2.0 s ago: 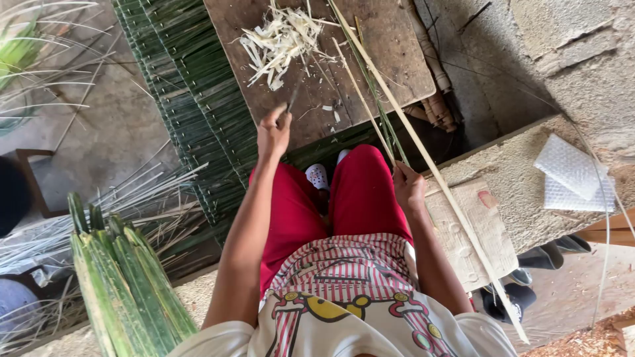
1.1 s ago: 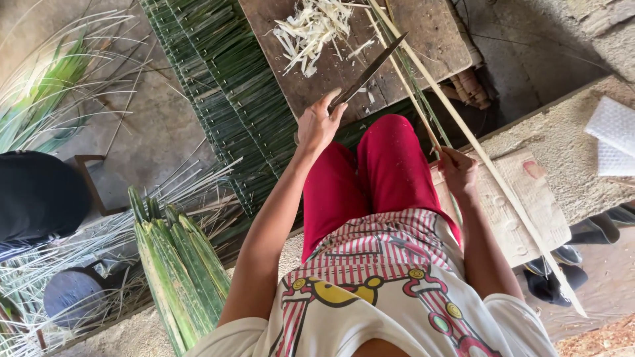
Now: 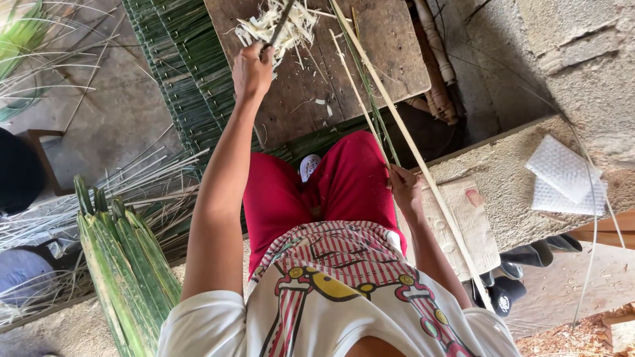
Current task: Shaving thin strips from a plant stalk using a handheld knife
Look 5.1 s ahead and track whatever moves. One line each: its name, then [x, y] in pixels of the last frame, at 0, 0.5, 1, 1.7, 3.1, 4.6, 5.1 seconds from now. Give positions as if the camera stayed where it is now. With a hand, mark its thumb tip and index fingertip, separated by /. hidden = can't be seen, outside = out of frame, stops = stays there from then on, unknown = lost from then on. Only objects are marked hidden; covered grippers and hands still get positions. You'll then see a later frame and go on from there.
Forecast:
long-bladed knife: [275, 35] [325, 95] [330, 107] [316, 115] [322, 112] [331, 85] [335, 101]
thin pale stalk strip: [359, 97] [360, 94] [353, 95] [347, 92] [349, 96] stops
left hand: [272, 48]/[271, 48] [314, 112]/[315, 103] [316, 123]/[318, 116] [306, 127]/[308, 123] [312, 122]/[314, 120] [320, 97]/[321, 90] [323, 112]/[325, 112]
right hand: [390, 171]/[386, 164] [391, 162]/[391, 155] [374, 143]/[375, 137] [369, 139]/[369, 131] stops

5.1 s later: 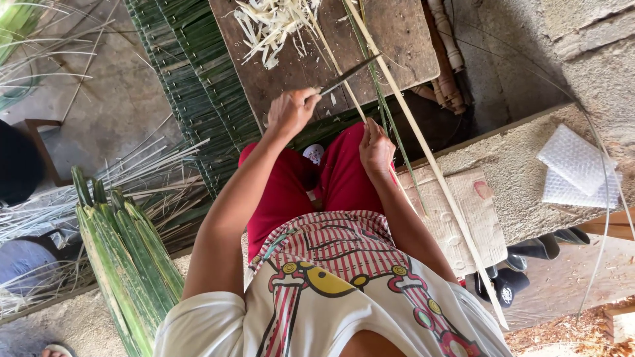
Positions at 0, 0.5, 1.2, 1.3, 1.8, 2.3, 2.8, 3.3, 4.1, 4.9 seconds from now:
long-bladed knife: [329, 86] [319, 77] [317, 76] [316, 73] [307, 71] [288, 78] [311, 92] [322, 120] [316, 121] [315, 121]
left hand: [317, 98]/[319, 98] [310, 90]/[311, 89] [304, 88]/[306, 85] [305, 85]/[306, 83] [297, 79]/[299, 76] [282, 87]/[283, 84] [304, 103]/[304, 98] [314, 130]/[316, 124] [306, 134]/[311, 125] [306, 133]/[310, 126]

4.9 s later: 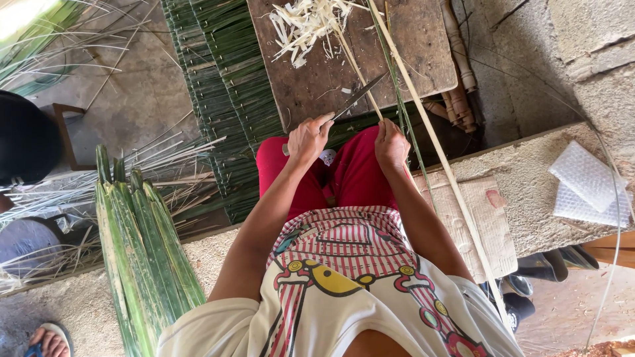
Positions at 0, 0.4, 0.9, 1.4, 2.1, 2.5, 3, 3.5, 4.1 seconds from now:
long-bladed knife: [340, 112] [343, 103] [348, 97] [330, 78] [342, 103] [341, 98] [316, 60] [339, 105] [338, 100]
left hand: [330, 123]/[334, 117] [335, 114]/[334, 111] [337, 111]/[339, 104] [325, 85]/[327, 81] [334, 113]/[337, 111] [332, 108]/[334, 106] [310, 70]/[312, 64] [331, 114]/[334, 111] [330, 109]/[332, 106]

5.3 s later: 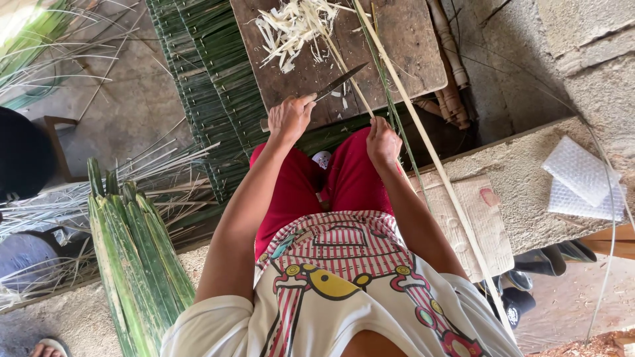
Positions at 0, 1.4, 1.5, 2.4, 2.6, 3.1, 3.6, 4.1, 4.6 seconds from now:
long-bladed knife: [320, 94] [318, 94] [326, 107] [326, 118] [327, 116] [334, 106] [309, 69] [325, 116] [327, 106]
left hand: [313, 105]/[316, 102] [310, 104]/[314, 98] [318, 119]/[322, 112] [317, 126]/[319, 124] [318, 126]/[319, 123] [324, 121]/[324, 114] [303, 82]/[305, 75] [319, 126]/[321, 123] [320, 117]/[317, 116]

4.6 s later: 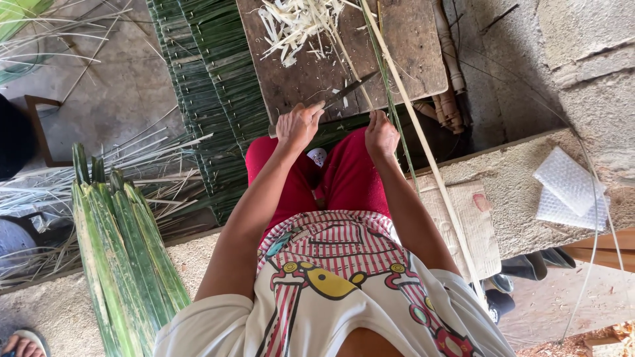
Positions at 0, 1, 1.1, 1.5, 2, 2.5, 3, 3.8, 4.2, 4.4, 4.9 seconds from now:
long-bladed knife: [330, 101] [290, 54] [288, 52] [373, 96] [367, 80] [354, 51] [318, 108] [320, 103] [324, 96] [325, 91] [314, 66]
thin pale stalk strip: [355, 75] [356, 76] [357, 77] [358, 82] [352, 83] [361, 94] [353, 81] stops
left hand: [323, 112]/[319, 111] [284, 68]/[283, 60] [294, 70]/[285, 62] [369, 119]/[361, 123] [369, 112]/[364, 118] [355, 81]/[347, 85] [311, 117]/[315, 108] [312, 114]/[316, 107] [317, 107]/[315, 105] [320, 103]/[314, 101] [309, 79]/[312, 69]
right hand: [371, 112]/[372, 116] [374, 113]/[373, 120] [374, 113]/[373, 120] [373, 121]/[376, 119] [379, 124]/[376, 120] [380, 128]/[370, 128] [372, 121]/[367, 122] stops

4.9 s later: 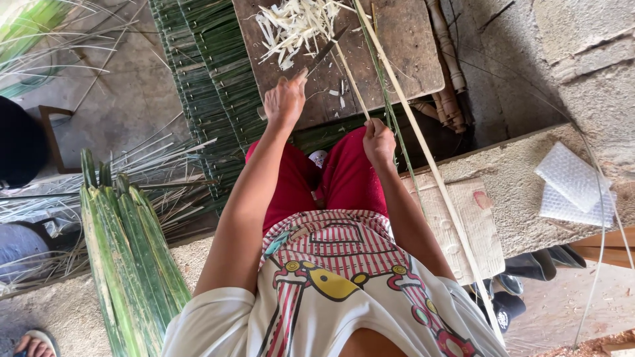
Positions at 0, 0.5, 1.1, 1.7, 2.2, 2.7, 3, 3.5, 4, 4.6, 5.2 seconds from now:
long-bladed knife: [310, 68] [319, 101] [320, 88] [317, 93] [317, 96] [319, 104] [321, 104] [324, 97] [316, 97] [315, 109] [306, 76]
left hand: [305, 82]/[308, 72] [314, 111]/[317, 110] [313, 100]/[317, 95] [311, 104]/[316, 99] [311, 105]/[314, 101] [311, 113]/[315, 111] [316, 115]/[317, 115] [317, 110]/[319, 104] [312, 104]/[315, 102] [308, 118]/[312, 114] [299, 89]/[303, 82]

